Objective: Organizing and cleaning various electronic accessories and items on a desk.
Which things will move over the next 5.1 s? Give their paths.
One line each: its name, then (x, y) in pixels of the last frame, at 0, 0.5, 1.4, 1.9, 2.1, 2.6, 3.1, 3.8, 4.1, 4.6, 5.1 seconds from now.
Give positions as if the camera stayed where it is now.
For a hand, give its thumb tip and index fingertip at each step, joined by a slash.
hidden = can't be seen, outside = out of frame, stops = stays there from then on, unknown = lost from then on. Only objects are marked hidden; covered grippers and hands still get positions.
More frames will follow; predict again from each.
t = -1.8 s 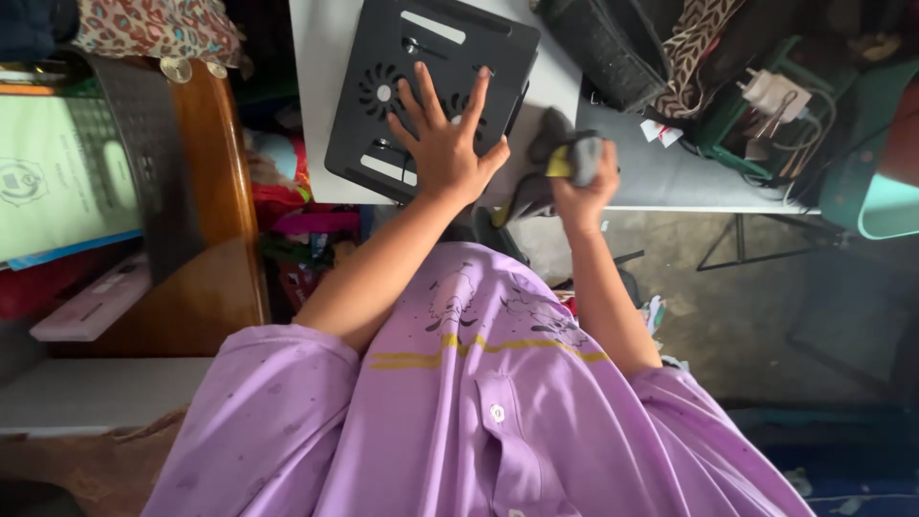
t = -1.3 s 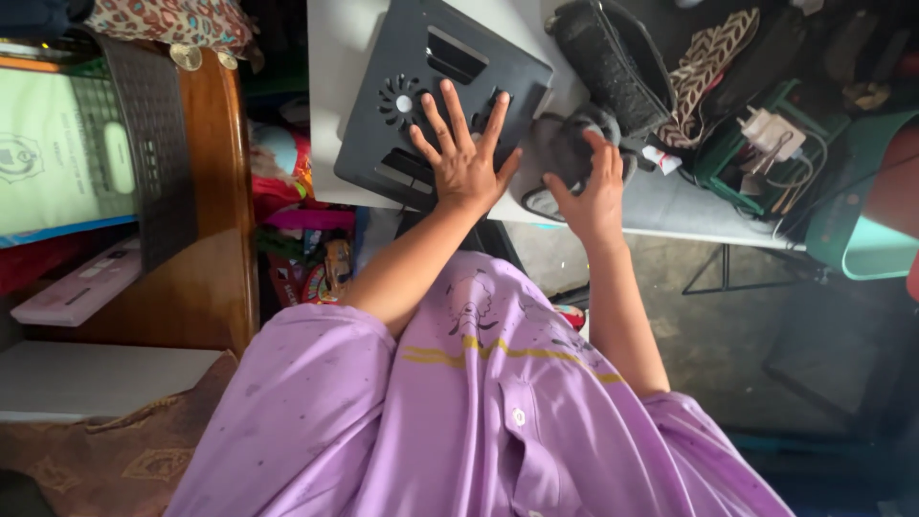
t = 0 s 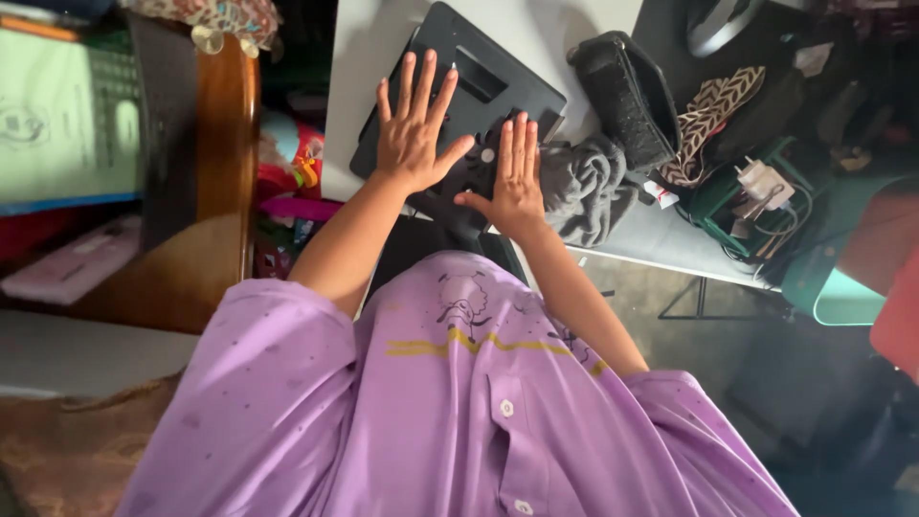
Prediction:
black laptop cooling stand: (457, 121) (474, 132) (305, 217) (203, 183) (169, 189) (152, 186) (156, 203) (156, 203) (156, 203) hidden hidden
left hand: (469, 139)/(451, 70) (435, 146)/(372, 93) (333, 258)/(316, 226) (277, 222)/(298, 246) (264, 226)/(242, 222) (258, 219)/(216, 197) (249, 208)/(196, 192) (454, 80)/(443, 43) outside outside (530, 22)/outside
right hand: (457, 201)/(513, 120) (496, 203)/(525, 196) (402, 240)/(406, 200) (240, 187)/(239, 156) (210, 178)/(206, 147) (197, 151)/(197, 119) (231, 183)/(222, 143) (513, 74)/(535, 28) outside outside outside

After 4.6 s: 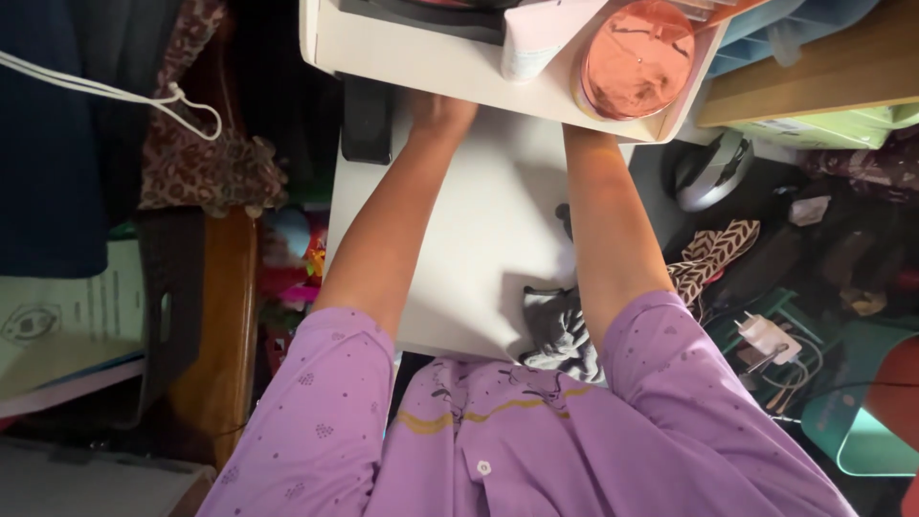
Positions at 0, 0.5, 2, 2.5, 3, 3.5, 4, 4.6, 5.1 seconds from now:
blue open box: hidden (475, 134) (449, 197) (468, 195) (460, 185) (565, 243) (617, 244) (627, 250) (627, 250)
black glasses case: (368, 121) (368, 121) (447, 207) (430, 189) (459, 188) (560, 248) (620, 251) (612, 260) (612, 260)
black zippered pouch: (617, 243) (617, 243) (608, 271) (609, 286) (609, 286) (638, 264) (681, 247) (679, 267) (679, 267)
brown and cream patterned pouch: (711, 258) (711, 258) (664, 290) (656, 314) (656, 314) (698, 305) hidden hidden hidden
left hand: (468, 62)/(464, 60) (478, 212)/(472, 191) (453, 277)/(431, 208) (438, 270)/(425, 220) (459, 263)/(449, 206) (547, 318)/(556, 260) (621, 320)/(603, 247) (644, 144)/(654, 114) (645, 232)/(656, 229)
right hand: (523, 64)/(544, 29) (529, 117)/(539, 82) (580, 310)/(651, 304) (510, 247)/(511, 225) (537, 255)/(537, 246) (617, 320)/(659, 315) (672, 302)/(690, 306) (649, 337)/(693, 344) (659, 354)/(679, 349)

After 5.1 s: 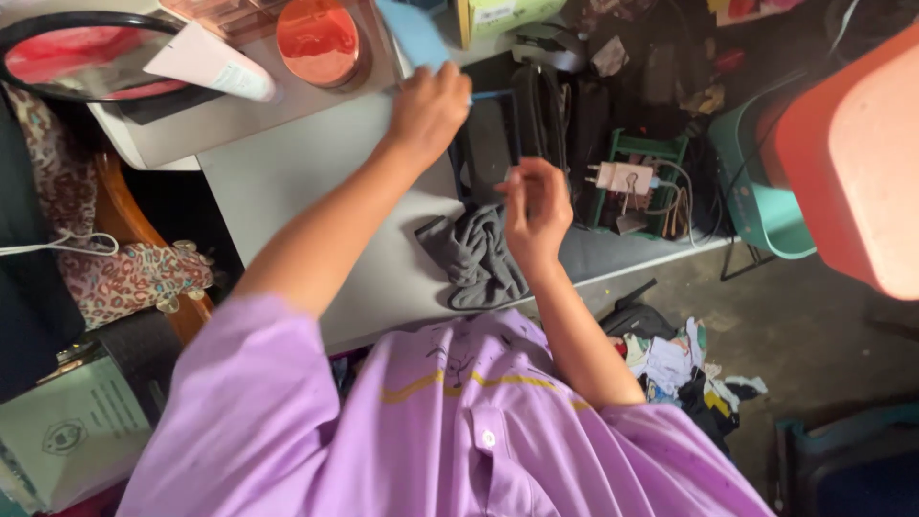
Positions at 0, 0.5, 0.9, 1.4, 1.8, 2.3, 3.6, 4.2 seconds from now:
light blue wallet: (416, 34) (435, 161) (422, 151) (422, 167) (492, 144) (504, 182) stops
black-framed standing mirror: (93, 57) (93, 57) (93, 57) (93, 57) (93, 57) (93, 57) (93, 57) (169, 127)
left hand: (448, 101)/(450, 92) (401, 151)/(387, 135) (426, 189)/(424, 147) (422, 207)/(425, 143) (475, 183)/(466, 128) (242, 172)/(174, 158) (94, 184)/(10, 176) (123, 153)/(91, 136)
right hand: (513, 176)/(524, 160) (480, 163)/(481, 154) (443, 185)/(448, 163) (435, 200)/(447, 152) (508, 157)/(536, 143) (416, 181)/(429, 156) (234, 147)/(212, 96) (218, 122)/(210, 109)

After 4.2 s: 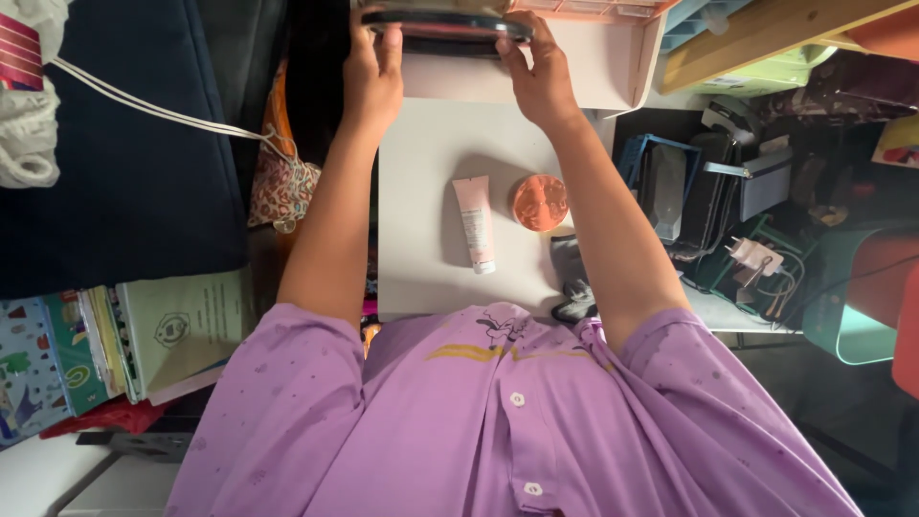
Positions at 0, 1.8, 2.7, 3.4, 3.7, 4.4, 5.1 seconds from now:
grey and yellow cleaning cloth: (573, 280) (573, 280) (573, 280) (573, 280) (573, 280) (573, 280) (589, 305)
black-framed standing mirror: (445, 27) (558, 212) stops
red-pink tube with white cap: hidden hidden (469, 275) (472, 444) stops
red watch box: hidden (609, 83) (559, 305) (560, 313) stops
small white and purple carton: hidden hidden hidden hidden outside (387, 279) (392, 330)
small white and purple carton: hidden hidden hidden hidden outside (439, 292) (530, 281)
left hand: (396, 31)/(376, 3) (525, 47)/(507, 55) (459, 251)/(452, 251) (463, 13)/outside outside (410, 297)/(372, 260) (412, 339)/(376, 312)
right hand: (500, 43)/(502, 28) (569, 78)/(661, 52) (524, 331)/(571, 315) (547, 157)/(601, 116) outside (429, 304)/(440, 261) (582, 332)/(599, 320)

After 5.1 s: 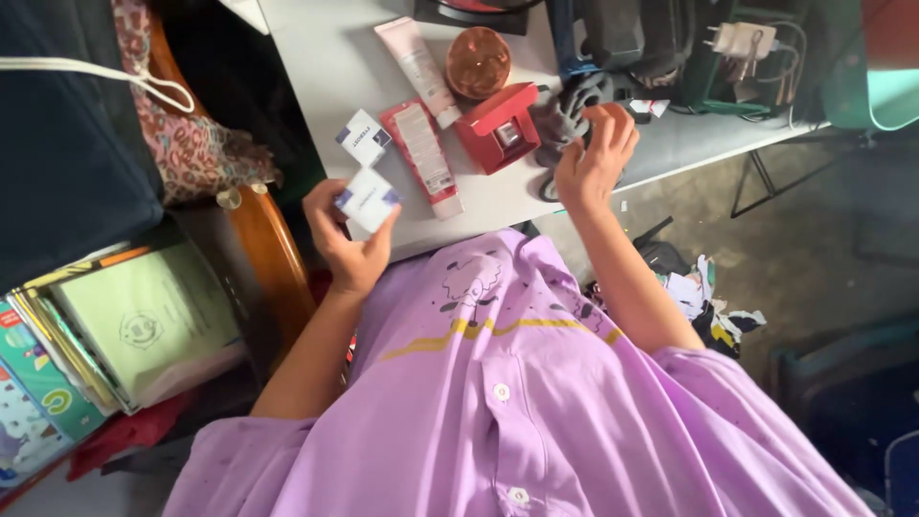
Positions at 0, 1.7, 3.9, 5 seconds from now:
grey and yellow cleaning cloth: (574, 122) outside outside outside
small white and purple carton: (368, 201) outside hidden hidden
small white and purple carton: (365, 138) (365, 138) (365, 138) outside
left hand: (394, 207)/(341, 185) outside outside outside
right hand: (571, 139)/(581, 110) outside outside outside

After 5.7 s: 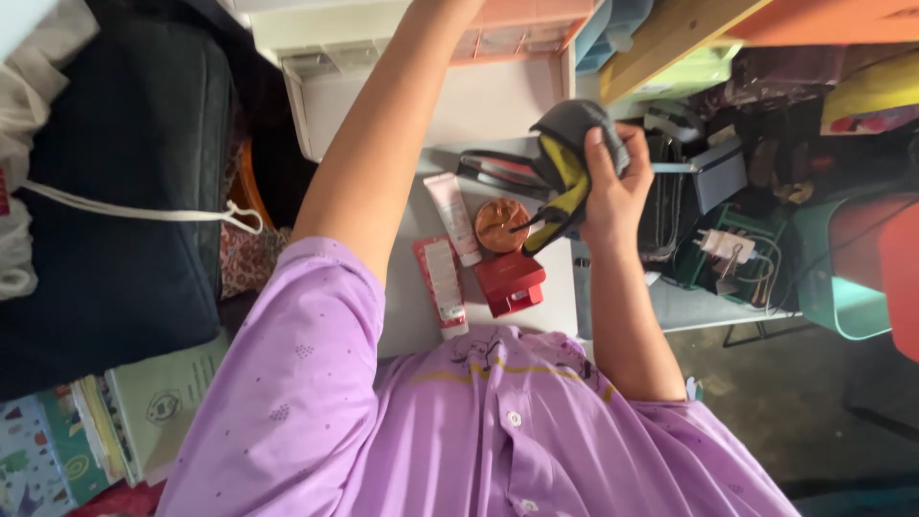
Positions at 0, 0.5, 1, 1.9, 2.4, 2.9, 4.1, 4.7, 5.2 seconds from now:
grey and yellow cleaning cloth: (577, 158) (629, 176) (551, 201) (320, 107) (463, 121) (500, 116) (484, 59) (628, 100) (648, 202)
black-framed standing mirror: (505, 172) (495, 143) (508, 151) (507, 180) (486, 180) (491, 186) (491, 186) (491, 186) (507, 155)
white organizer drawer: (337, 57) (337, 57) (337, 57) (337, 57) (337, 57) (337, 54) (338, 79) (355, 22) hidden
right hand: (598, 131)/(600, 136) (634, 157)/(654, 133) (549, 191)/(566, 147) (357, 129)/(346, 91) (473, 129)/(454, 97) (530, 127)/(520, 91) (489, 69)/(474, 29) (646, 114)/(640, 80) (665, 168)/(671, 168)

